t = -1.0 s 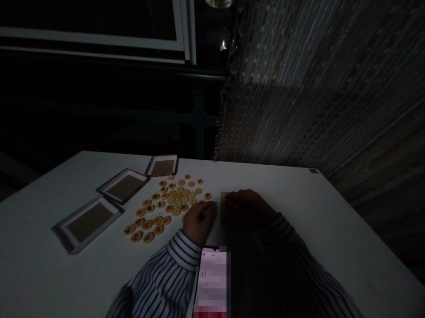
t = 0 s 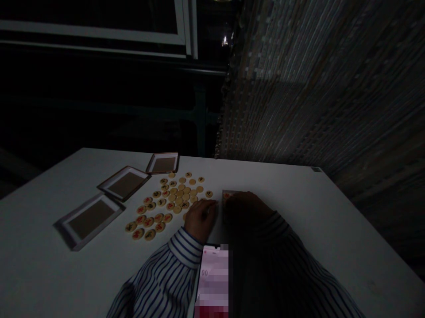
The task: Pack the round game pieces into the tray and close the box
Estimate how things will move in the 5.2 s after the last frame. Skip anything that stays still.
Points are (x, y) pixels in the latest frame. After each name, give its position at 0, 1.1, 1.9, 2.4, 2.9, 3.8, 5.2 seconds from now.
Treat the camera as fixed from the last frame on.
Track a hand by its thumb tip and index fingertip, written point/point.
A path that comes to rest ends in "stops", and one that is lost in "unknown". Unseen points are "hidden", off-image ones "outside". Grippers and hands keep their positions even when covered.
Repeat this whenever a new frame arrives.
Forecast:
left hand: (213, 207)/(217, 203) (214, 207)/(217, 204) (214, 207)/(217, 204) (214, 207)/(217, 203) (211, 206)/(213, 202) (195, 207)/(196, 201) (184, 212)/(185, 206)
right hand: (227, 213)/(232, 210) (228, 215)/(231, 212) (228, 213)/(232, 214) (240, 191)/(234, 186) (245, 185)/(239, 180) (245, 189)/(239, 183) (241, 193)/(234, 189)

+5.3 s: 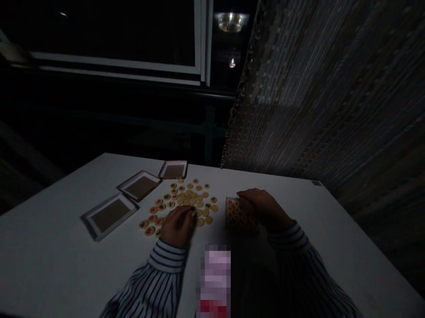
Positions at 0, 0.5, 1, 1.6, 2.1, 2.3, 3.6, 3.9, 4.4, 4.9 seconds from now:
round wooden game piece with red character: (176, 218) (176, 218) (176, 218) (176, 218) (176, 218) (176, 218) (177, 220) (176, 219) (178, 216) (188, 215)
left hand: (191, 213)/(192, 208) (173, 220)/(173, 214) (175, 234)/(177, 225) (180, 240)/(183, 232) (176, 244)/(179, 236) (171, 239)/(171, 230) (177, 222)/(176, 216) (177, 221)/(177, 214) (179, 219)/(179, 209) (189, 218)/(189, 211)
right hand: (243, 198)/(237, 194) (240, 200)/(234, 196) (236, 203)/(231, 198) (227, 204)/(223, 200) (217, 211)/(213, 209) (210, 215)/(209, 215) (190, 220)/(187, 213) (192, 220)/(189, 213) (199, 220)/(195, 213) (210, 219)/(206, 209)

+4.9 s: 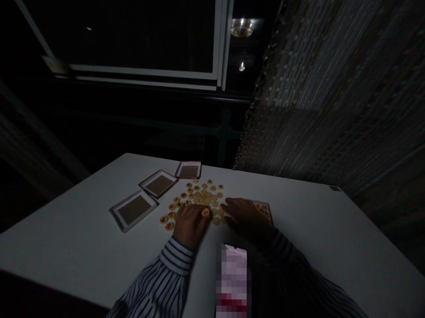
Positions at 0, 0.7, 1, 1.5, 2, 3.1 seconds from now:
round wooden game piece with red character: (206, 213) (222, 212) (227, 212) (235, 209) (239, 210) hidden
left hand: (207, 215)/(207, 209) (224, 216)/(224, 209) (229, 215)/(229, 208) (235, 213)/(236, 206) (240, 213)/(239, 206) (244, 219)/(245, 212)
right hand: (227, 218)/(223, 209) (242, 216)/(237, 207) (245, 216)/(240, 207) (253, 209)/(248, 205) (254, 212)/(251, 208) unknown

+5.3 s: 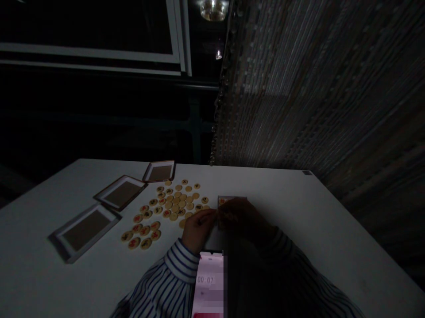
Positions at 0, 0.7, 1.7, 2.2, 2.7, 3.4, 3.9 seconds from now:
right hand: (221, 220)/(220, 213) (233, 213)/(231, 207) (232, 219)/(234, 217) stops

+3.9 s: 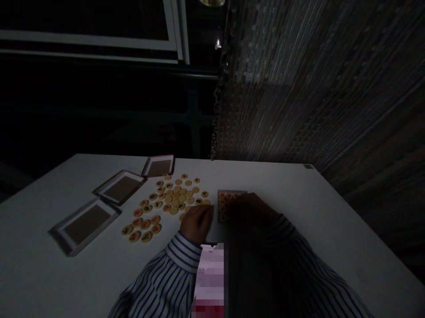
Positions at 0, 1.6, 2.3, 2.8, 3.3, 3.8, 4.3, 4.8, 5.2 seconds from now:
round wooden game piece with red character: hidden hidden hidden hidden hidden hidden hidden (195, 217) (173, 227)
left hand: (209, 212)/(213, 208) (209, 213)/(213, 209) (209, 212)/(213, 209) (209, 212)/(213, 209) (209, 213)/(213, 209) (214, 212)/(216, 209) (213, 213)/(212, 209) (193, 218)/(195, 211) (172, 228)/(175, 223)

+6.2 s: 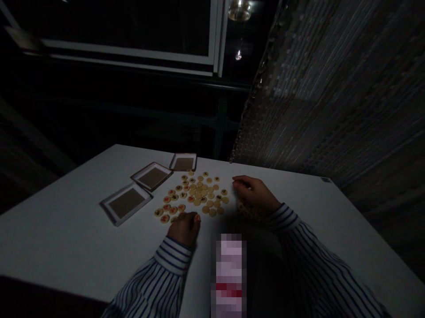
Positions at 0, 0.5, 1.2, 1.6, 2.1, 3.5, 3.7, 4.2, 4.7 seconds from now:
round wooden game piece with black character: (183, 195) (183, 195) hidden hidden (176, 186) (243, 198) (246, 198) hidden hidden
left hand: (197, 217)/(197, 216) (195, 216)/(194, 213) (183, 197)/(182, 193) (183, 196)/(183, 192) (179, 188)/(177, 183) (246, 203)/(243, 196) (249, 204)/(247, 196) (243, 204)/(245, 200) (243, 203)/(244, 204)
right hand: (235, 185)/(231, 180) (217, 187)/(214, 183) (198, 195)/(196, 193) (196, 195)/(194, 193) (204, 190)/(200, 187) (251, 200)/(245, 196) (254, 200)/(249, 197) (250, 201)/(246, 201) (248, 207)/(243, 205)

